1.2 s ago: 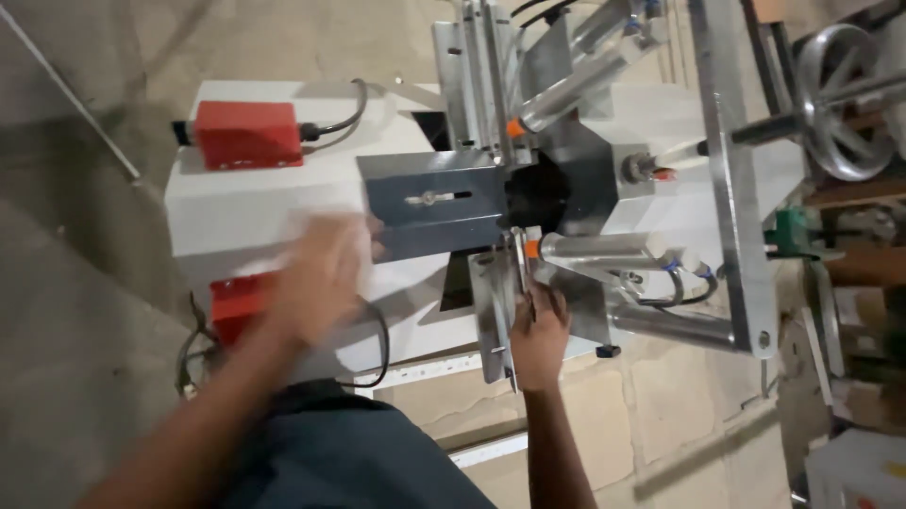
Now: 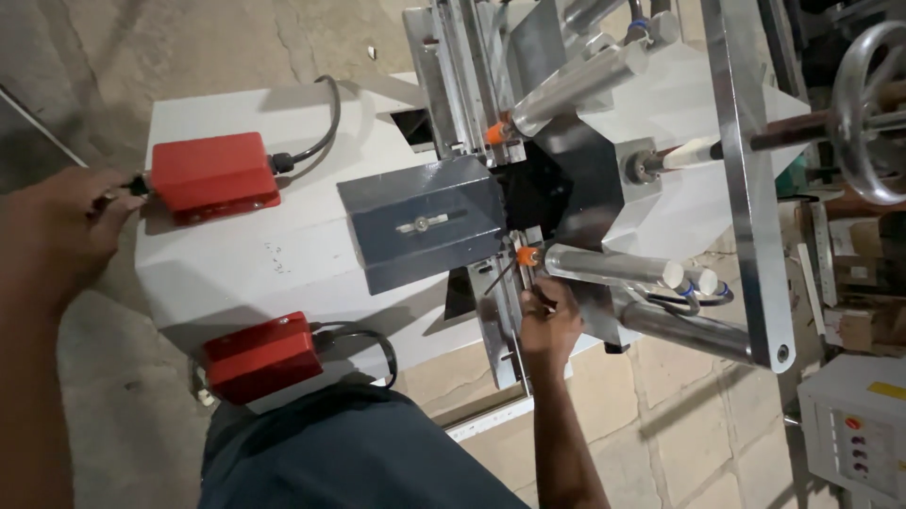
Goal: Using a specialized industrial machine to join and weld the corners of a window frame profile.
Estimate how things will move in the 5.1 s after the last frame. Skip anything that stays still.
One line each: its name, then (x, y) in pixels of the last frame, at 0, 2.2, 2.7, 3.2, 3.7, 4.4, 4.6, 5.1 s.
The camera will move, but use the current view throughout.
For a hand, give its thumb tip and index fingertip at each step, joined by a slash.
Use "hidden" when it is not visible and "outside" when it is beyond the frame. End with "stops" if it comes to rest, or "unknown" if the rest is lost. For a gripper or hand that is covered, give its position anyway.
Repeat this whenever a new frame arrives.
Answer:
short white window profile piece: (525, 281) (511, 257) (509, 269) (513, 266) (513, 265) stops
black switch knob: (137, 185) hidden (110, 205) stops
left hand: (135, 199)/(128, 187) (253, 143)/(259, 144) (516, 234)/(515, 228) (505, 232)/(511, 223) (518, 214)/(518, 207) (516, 208)/(516, 202) (511, 215)/(516, 203) (515, 200)/(515, 200)
right hand: (528, 296)/(538, 280) (519, 281)/(532, 274) (515, 293)/(519, 285) (518, 286)/(524, 272) (522, 287)/(525, 283) stops

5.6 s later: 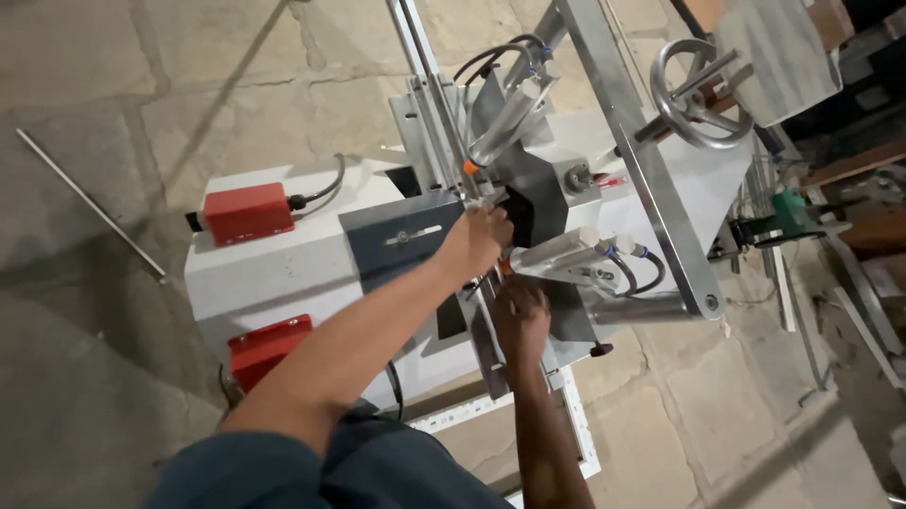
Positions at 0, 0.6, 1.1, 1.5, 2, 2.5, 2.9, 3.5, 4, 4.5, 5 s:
short white window profile piece: (498, 277) (489, 288) (493, 284) (495, 283) (509, 292) (494, 285) (488, 260) (481, 230) (469, 211) (435, 80) outside
black hex key: (474, 288) (474, 288) (457, 279) (461, 260) hidden hidden hidden hidden hidden hidden hidden
left hand: (491, 244)/(495, 241) (401, 336)/(396, 330) (459, 293)/(449, 287) (468, 291)/(461, 293) (457, 337)/(462, 330) (458, 224)/(468, 220) (461, 213)/(468, 202) (473, 196)/(471, 181) (460, 164)/(464, 164) (392, 16)/(393, 21) outside
right hand: (506, 296)/(503, 294) (502, 330)/(503, 321) (502, 319)/(505, 315) (498, 321)/(504, 319) (495, 328)/(467, 326) (506, 335)/(517, 330) (503, 324)/(505, 314) (497, 309)/(504, 296) (463, 269)/(468, 251) (410, 234)/(413, 228) (430, 231)/(430, 230)

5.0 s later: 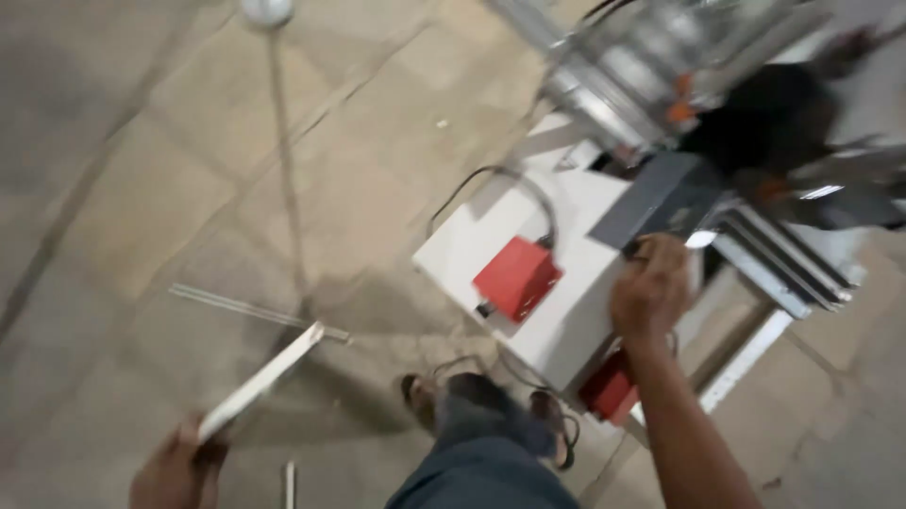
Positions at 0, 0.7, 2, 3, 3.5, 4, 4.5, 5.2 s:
short white window profile piece: (259, 383) (593, 135) (613, 118) (599, 149) (604, 142) (608, 118) stops
black hex key: hidden hidden hidden hidden hidden (694, 155) (658, 146) (652, 143)
left hand: (202, 420)/(209, 408) (537, 92)/(534, 104) (583, 83)/(585, 87) (581, 99)/(587, 97) (581, 94)/(591, 93) (588, 103)/(589, 105) (590, 100)/(594, 103) (593, 102)/(597, 104)
right hand: (650, 248)/(646, 245) (662, 195)/(679, 179) (658, 159)/(681, 163) (652, 213)/(660, 217) (652, 198)/(665, 201) (687, 141)/(695, 146) (657, 142)/(664, 141) (650, 137)/(662, 138)

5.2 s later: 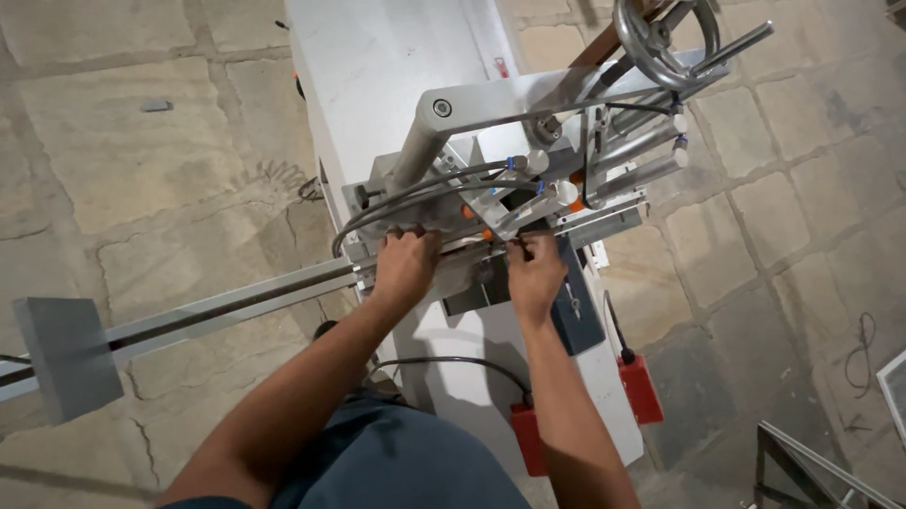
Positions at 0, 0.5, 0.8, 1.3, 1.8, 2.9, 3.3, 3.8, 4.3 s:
short white window profile piece: (456, 245) (453, 244) (453, 243) (451, 244) (454, 245) (454, 245) (454, 244) (453, 246) (429, 246)
black hex key: (520, 245) (515, 246) (515, 247) (508, 246) (503, 245) (505, 249) (506, 248) (505, 245) (469, 302)
left hand: (437, 251)/(437, 246) (432, 251)/(433, 247) (432, 250)/(431, 250) (432, 251)/(434, 245) (434, 253)/(433, 246) (437, 257)/(433, 244) (439, 256)/(435, 242) (437, 256)/(437, 245) (453, 310)/(453, 282)
right hand: (512, 241)/(522, 236) (518, 242)/(516, 236) (519, 244)/(514, 242) (512, 241)/(513, 242) (494, 242)/(504, 258) (506, 248)/(516, 268) (508, 244)/(521, 257) (510, 249)/(521, 256) (483, 293)/(484, 320)

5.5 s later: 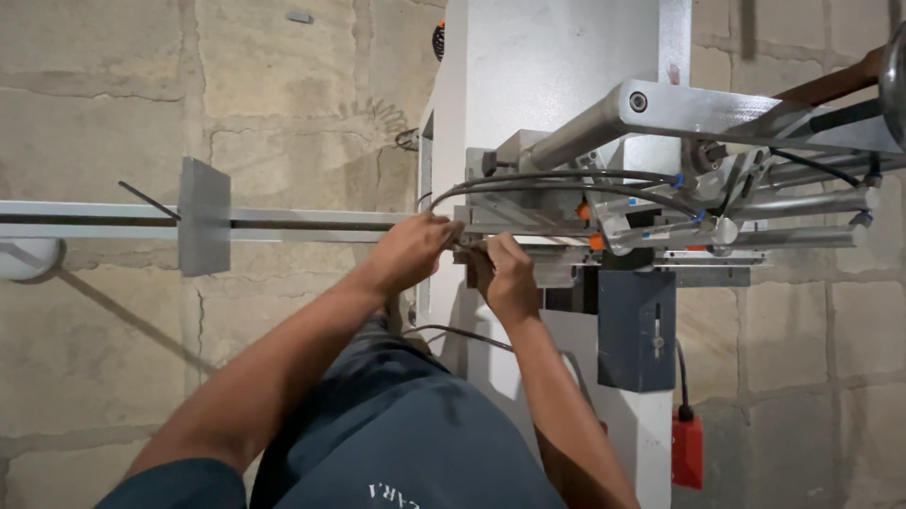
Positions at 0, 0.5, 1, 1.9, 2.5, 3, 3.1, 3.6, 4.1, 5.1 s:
black hex key: (466, 246) (469, 239) (470, 233) (479, 245) (480, 232) (492, 247) (511, 252) (547, 267) (555, 248) (554, 249)
left hand: (434, 243)/(457, 229) (443, 233)/(454, 226) (447, 234)/(457, 229) (470, 258)/(465, 248) (493, 231)/(488, 241) (510, 262)/(519, 272) (516, 273)/(522, 283) (531, 282)/(524, 281) (532, 267)/(525, 262) (567, 252)/(561, 264)
right hand: (472, 251)/(476, 244) (476, 242)/(479, 236) (476, 239)/(477, 234) (489, 265)/(484, 247) (533, 328)/(534, 318) (548, 288)/(549, 277) (528, 267)/(535, 255) (575, 273)/(581, 253) (572, 246)/(581, 235) (568, 244)/(580, 247)

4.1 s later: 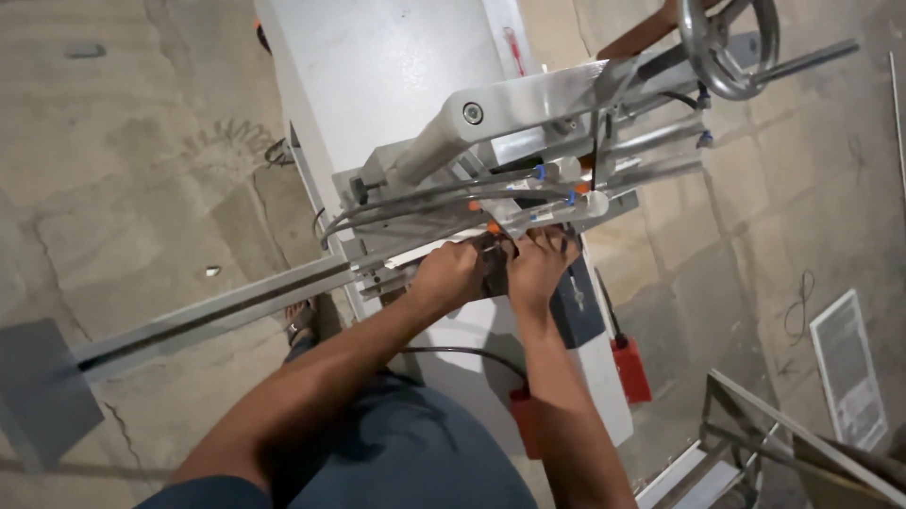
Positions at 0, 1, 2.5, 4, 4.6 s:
short white window profile piece: (436, 247) (436, 247) (441, 250) (456, 252) (455, 246)
left hand: (475, 272)/(467, 268) (503, 245)/(501, 255) (392, 290)/(365, 263) (428, 286)/(422, 267) (424, 265)/(427, 262)
right hand: (505, 241)/(510, 228) (501, 242)/(512, 238) (522, 219)/(521, 208) (516, 233)/(509, 215) (514, 221)/(517, 201)

